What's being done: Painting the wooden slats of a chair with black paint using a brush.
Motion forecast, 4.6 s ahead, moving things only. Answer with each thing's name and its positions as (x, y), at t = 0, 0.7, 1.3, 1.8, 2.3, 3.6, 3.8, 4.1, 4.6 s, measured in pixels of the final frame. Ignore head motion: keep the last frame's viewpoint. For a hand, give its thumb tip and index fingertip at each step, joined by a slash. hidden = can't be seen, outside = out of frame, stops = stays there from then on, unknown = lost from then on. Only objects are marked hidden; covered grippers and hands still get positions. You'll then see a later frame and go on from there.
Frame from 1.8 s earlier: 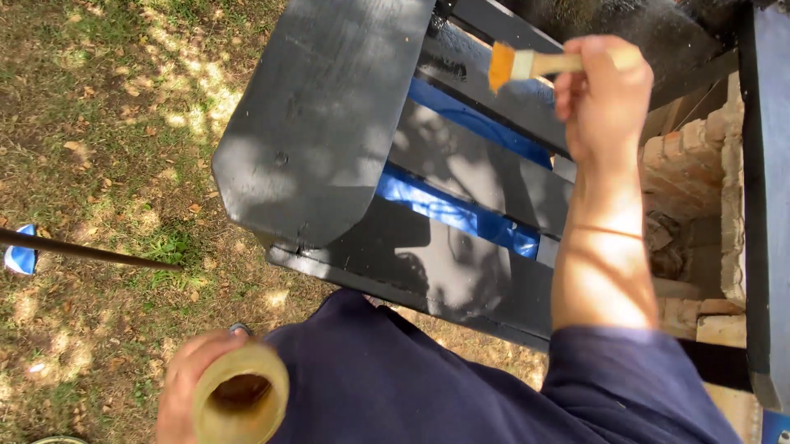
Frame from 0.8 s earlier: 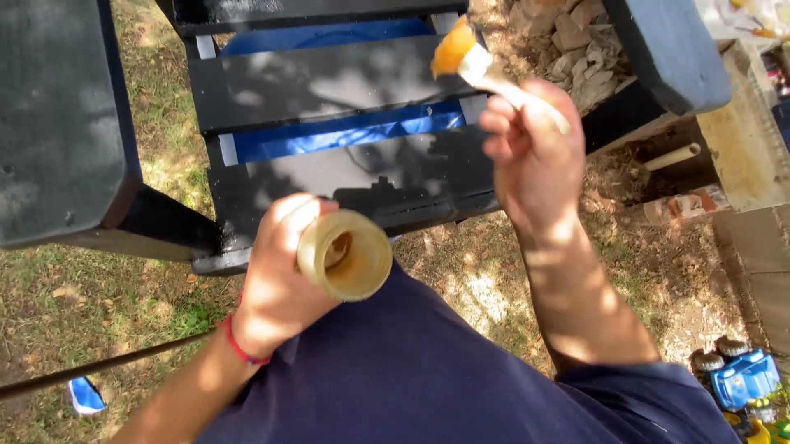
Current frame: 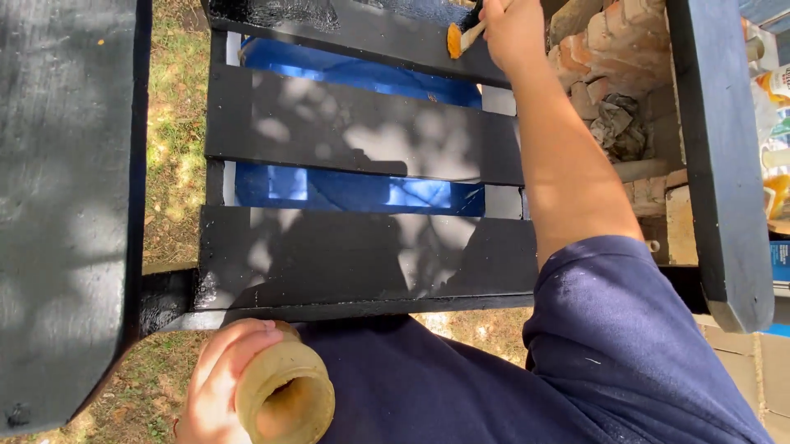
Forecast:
wooden-handled paintbrush with orange bristles: (476, 30) (472, 44) (503, 22) (498, 29) (471, 12) (526, 43) outside (536, 29) (528, 30)
yellow-stained glass jar: (284, 388) (268, 395) (270, 408) (274, 398) (273, 398) (265, 399) (268, 394) (279, 387) (273, 387)
left hand: (296, 384)/(276, 336) (279, 383)/(261, 339) (287, 414)/(261, 354) (291, 409)/(265, 351) (284, 391)/(269, 351) (279, 409)/(266, 352) (274, 397)/(271, 350) (281, 389)/(282, 345) (280, 393)/(278, 345)
right hand: outside/(486, 24) (476, 56)/(472, 45) outside/(513, 9) (514, 4)/(516, 21) outside/(482, 4) (523, 8)/(538, 25) outside (544, 1)/(538, 17) (534, 1)/(530, 24)

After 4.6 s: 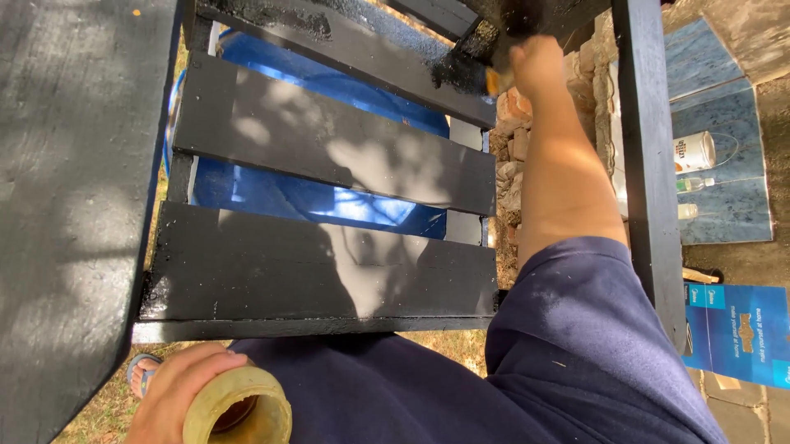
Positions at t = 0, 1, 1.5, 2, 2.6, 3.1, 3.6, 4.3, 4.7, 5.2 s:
wooden-handled paintbrush with orange bristles: (507, 78) (513, 105) (593, 425) outside outside outside outside outside outside (531, 349)
yellow-stained glass jar: (238, 407) outside (347, 428) outside outside outside outside (480, 432) (455, 410) (391, 335)
left hand: (247, 414)/(246, 360) outside/(225, 379) (370, 411)/(351, 364) outside/(568, 426) outside/(536, 397) (511, 435)/(533, 389) (498, 432)/(525, 381) (479, 409)/(509, 369) (454, 390)/(483, 350) (406, 368)/(381, 281)
right hand: (514, 54)/(509, 73) (534, 85)/(519, 86) outside outside outside outside outside outside outside (579, 341)/(558, 347)

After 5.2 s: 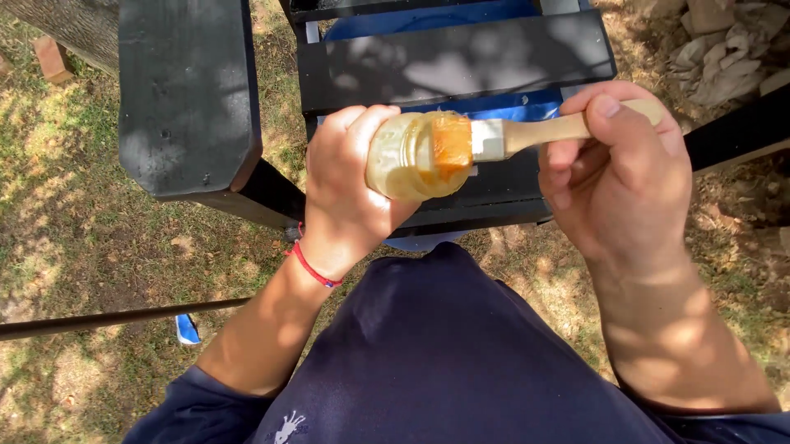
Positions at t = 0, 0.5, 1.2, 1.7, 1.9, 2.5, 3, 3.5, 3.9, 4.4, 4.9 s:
wooden-handled paintbrush with orange bristles: (543, 130) outside outside outside outside outside outside outside outside outside outside
yellow-stained glass jar: (413, 155) (356, 295) (308, 319) (298, 321) (293, 321) (289, 319) (301, 316) (324, 300) (325, 308) (334, 300) (334, 307)
left hand: (439, 184)/(388, 112) (378, 295)/(349, 248) (307, 325)/(307, 294) (291, 326)/(298, 294) (289, 331)/(294, 296) (299, 323)/(286, 289) (301, 330)/(298, 291) (310, 317)/(317, 279) (311, 315)/(315, 287) (340, 309)/(329, 283) (321, 315)/(334, 287)
right hand: (595, 103)/(568, 114) outside outside outside outside outside outside outside outside outside outside

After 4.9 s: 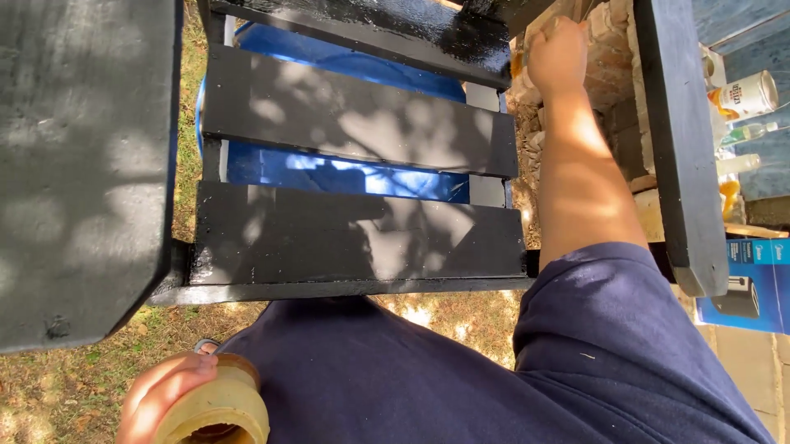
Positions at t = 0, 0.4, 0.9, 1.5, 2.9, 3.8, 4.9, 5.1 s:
wooden-handled paintbrush with orange bristles: (527, 55) (520, 53) (506, 76) (507, 64) (463, 45) (417, 38) outside (329, 7)
yellow-stained glass jar: (216, 405) (207, 419) (211, 415) (201, 427) outside outside outside outside
left hand: (198, 424)/(216, 369) (198, 435)/(206, 380) (183, 442)/(209, 376) (221, 426)/(201, 380) outside/(164, 406) outside/(139, 417) outside/(147, 442) outside
right hand: (547, 36)/(552, 48) (532, 39)/(522, 45) (520, 46)/(502, 59) (524, 46)/(533, 64) (479, 22)/(483, 35) (427, 14)/(428, 27) outside outside/(337, 11)

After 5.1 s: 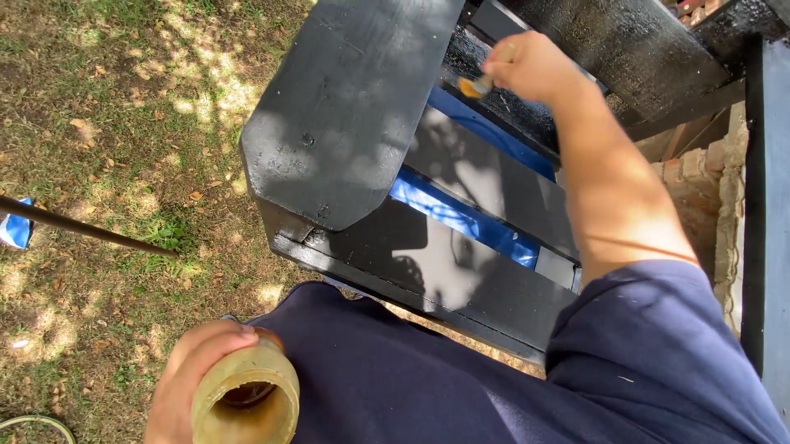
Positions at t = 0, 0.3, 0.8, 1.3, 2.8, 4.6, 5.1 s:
wooden-handled paintbrush with orange bristles: (490, 78) (449, 55) (512, 85) (462, 42) hidden hidden hidden
yellow-stained glass jar: (247, 392) (250, 393) (253, 379) (264, 364) (246, 361) (246, 355) (268, 382)
left hand: (255, 378)/(256, 339) (255, 389)/(260, 348) (285, 376)/(261, 335) (262, 367)/(267, 328) (249, 363)/(243, 332) (240, 337)/(256, 315) (296, 394)/(276, 328)
right hand: (486, 67)/(495, 82) (458, 47)/(452, 54) (531, 55)/(530, 55) (481, 47)/(489, 43) outside/(469, 1) (449, 39)/(448, 52) (423, 80)/(422, 73)

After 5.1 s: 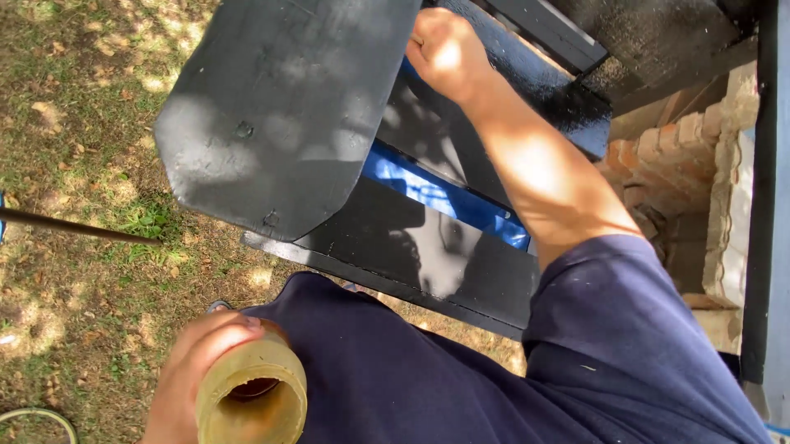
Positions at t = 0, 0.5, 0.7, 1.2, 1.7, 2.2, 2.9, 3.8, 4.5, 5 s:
wooden-handled paintbrush with orange bristles: hidden hidden (426, 54) (453, 68) (449, 68) hidden hidden (483, 96) (507, 117) (520, 120)
yellow-stained glass jar: (252, 388) (257, 441) outside outside outside outside outside outside outside outside
left hand: (283, 398)/(257, 330) outside/(248, 375) outside/(253, 389) outside/(242, 428) outside/(228, 443) outside/(233, 434) outside/(239, 419) outside/(220, 429) outside/(222, 413) outside/(235, 399)
right hand: (410, 41)/(408, 34) (425, 47)/(449, 51) (436, 49)/(461, 50) (453, 71)/(455, 68) (444, 79)/(464, 75) (458, 71)/(473, 82) (443, 80)/(450, 72) (489, 106)/(495, 100) (512, 119)/(518, 122) (524, 126)/(527, 127)

